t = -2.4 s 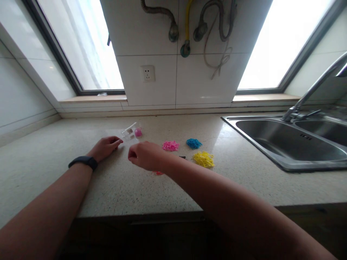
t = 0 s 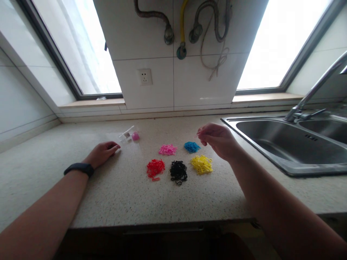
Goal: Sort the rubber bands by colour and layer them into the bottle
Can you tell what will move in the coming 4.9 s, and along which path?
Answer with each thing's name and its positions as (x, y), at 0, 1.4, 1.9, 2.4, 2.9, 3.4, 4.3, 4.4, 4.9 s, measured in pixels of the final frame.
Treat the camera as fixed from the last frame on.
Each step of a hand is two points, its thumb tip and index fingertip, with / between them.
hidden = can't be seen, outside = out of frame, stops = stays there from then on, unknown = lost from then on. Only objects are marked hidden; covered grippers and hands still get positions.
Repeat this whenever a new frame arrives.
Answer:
clear bottle: (127, 135) (127, 135) (127, 135) (127, 135) (127, 135) (126, 134) (115, 117) (122, 119) (153, 131)
single pale pink rubber band: (199, 134) (207, 143) (207, 143) (207, 143) (207, 143) (207, 143) (207, 143) (207, 143) hidden
left hand: (120, 148)/(119, 149) (120, 147)/(119, 149) (119, 149)/(120, 150) (116, 142)/(118, 146) (113, 140)/(113, 141) (127, 141)/(121, 136) (105, 123)/(110, 122) (108, 120)/(114, 118) (144, 118)/(151, 119)
right hand: (198, 137)/(201, 134) (210, 139)/(209, 140) (208, 141)/(206, 143) (208, 141)/(207, 143) (208, 141)/(207, 143) (206, 140)/(206, 142) (206, 139)/(206, 141) (206, 138)/(205, 140) (201, 131)/(199, 133)

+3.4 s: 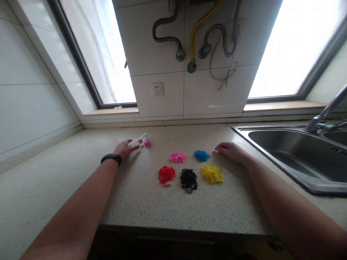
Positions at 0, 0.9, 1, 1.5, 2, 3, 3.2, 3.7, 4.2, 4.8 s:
clear bottle: (139, 141) (131, 126) (137, 127) (165, 140) (176, 146) (183, 141) (181, 141) (182, 142) stops
left hand: (139, 147)/(135, 142) (124, 131)/(127, 129) (127, 128)/(131, 126) (158, 128)/(164, 129) (171, 136)/(174, 133) (188, 151)/(188, 141) (184, 147)/(186, 139) (179, 145)/(186, 138) (183, 151)/(187, 140) (182, 149)/(187, 140)
right hand: (216, 149)/(216, 151) (216, 148)/(216, 151) (216, 147)/(215, 150) (211, 141)/(209, 143) (183, 164)/(180, 157) (186, 161)/(189, 149) (188, 160)/(190, 149) (191, 159)/(191, 148) (195, 156)/(194, 147) (193, 161)/(193, 149)

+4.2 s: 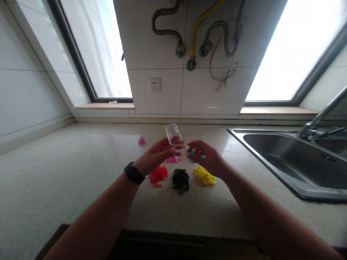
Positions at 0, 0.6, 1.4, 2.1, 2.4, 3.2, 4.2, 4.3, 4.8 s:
clear bottle: (176, 142) (177, 143) (177, 143) (177, 143) (177, 144) (167, 134) (164, 132) (164, 132) (160, 132)
left hand: (176, 151)/(181, 139) (175, 149)/(181, 139) (175, 148)/(179, 141) (176, 148)/(179, 141) (176, 149)/(180, 142) (165, 137)/(169, 132) (162, 135)/(167, 130) (161, 135)/(166, 130) (158, 133)/(163, 128)
right hand: (188, 156)/(188, 147) (186, 161)/(187, 149) (186, 162)/(185, 151) (186, 161)/(185, 152) (186, 162)/(184, 152) (184, 157)/(182, 153) (184, 160)/(181, 154) (185, 160)/(180, 152) (184, 149)/(174, 141)

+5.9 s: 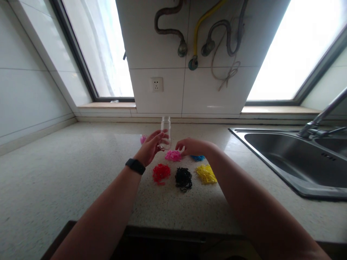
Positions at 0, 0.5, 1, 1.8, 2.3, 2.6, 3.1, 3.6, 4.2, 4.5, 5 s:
clear bottle: (165, 133) (166, 133) (167, 134) (173, 140) (173, 140) (172, 140) (172, 139) (171, 139) (174, 139) (172, 138) (166, 131)
bunch of pink rubber bands: hidden (177, 154) (178, 152) (185, 126) (181, 128) (181, 128) (181, 130) (178, 132) (175, 137) (173, 139) (170, 144)
left hand: (164, 134)/(167, 131) (165, 134)/(168, 132) (165, 134)/(168, 132) (173, 149)/(173, 142) (173, 149)/(173, 142) (173, 148)/(173, 141) (172, 148)/(172, 142) (172, 147)/(171, 142) (173, 148)/(171, 141) (173, 145)/(171, 140) (166, 137)/(166, 128)
right hand: (182, 155)/(176, 150) (179, 157)/(177, 156) (179, 153)/(178, 153) (184, 126)/(184, 127) (180, 130)/(180, 129) (179, 129)/(179, 129) (179, 130)/(179, 129) (180, 131)/(175, 129) (179, 128)/(180, 128) (179, 127)/(176, 126) (179, 148)/(176, 144)

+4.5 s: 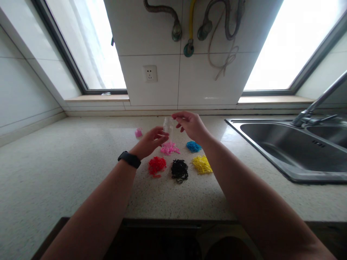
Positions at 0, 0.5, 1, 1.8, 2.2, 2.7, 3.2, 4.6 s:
clear bottle: (167, 130) (160, 123) (161, 125) (160, 125) (160, 125) (160, 126) (159, 126) (164, 133)
bunch of pink rubber bands: (168, 132) (165, 136) (164, 138) (163, 138) (162, 138) (159, 139) (158, 139) hidden
bunch of pink rubber bands: hidden hidden hidden (171, 145) (173, 136) (171, 137) (172, 137) (170, 123)
left hand: (168, 138)/(167, 132) (161, 129)/(160, 120) (161, 128)/(161, 122) (161, 128)/(162, 122) (161, 128)/(160, 124) (160, 130)/(159, 124) (160, 131)/(158, 125) (165, 141)/(163, 134)
right hand: (174, 118)/(171, 117) (175, 140)/(171, 137) (173, 151)/(166, 145) (173, 147)/(169, 147) (172, 137)/(172, 136) (171, 139)/(171, 138) (171, 139)/(171, 138) (173, 125)/(169, 125)

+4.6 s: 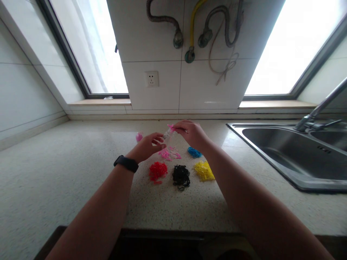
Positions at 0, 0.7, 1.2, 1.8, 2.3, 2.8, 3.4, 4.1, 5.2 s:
clear bottle: (165, 138) (166, 139) (166, 139) (166, 136) (168, 135) (169, 135) (170, 134) (158, 130) (158, 130)
bunch of pink rubber bands: (172, 128) (172, 133) (172, 133) (164, 146) hidden hidden hidden hidden hidden
left hand: (166, 146)/(164, 138) (167, 147)/(165, 138) (167, 147)/(165, 138) (166, 143)/(163, 136) (169, 143)/(167, 135) (164, 137)/(161, 136) (168, 148)/(166, 138) (163, 140)/(159, 133) (163, 140)/(159, 132)
right hand: (175, 129)/(171, 130) (175, 132)/(173, 132) (173, 130)/(173, 128) (177, 128)/(173, 124) (166, 138)/(167, 134) (167, 138)/(169, 132) (167, 137)/(170, 131) (161, 157)/(157, 154) (169, 155)/(165, 157)

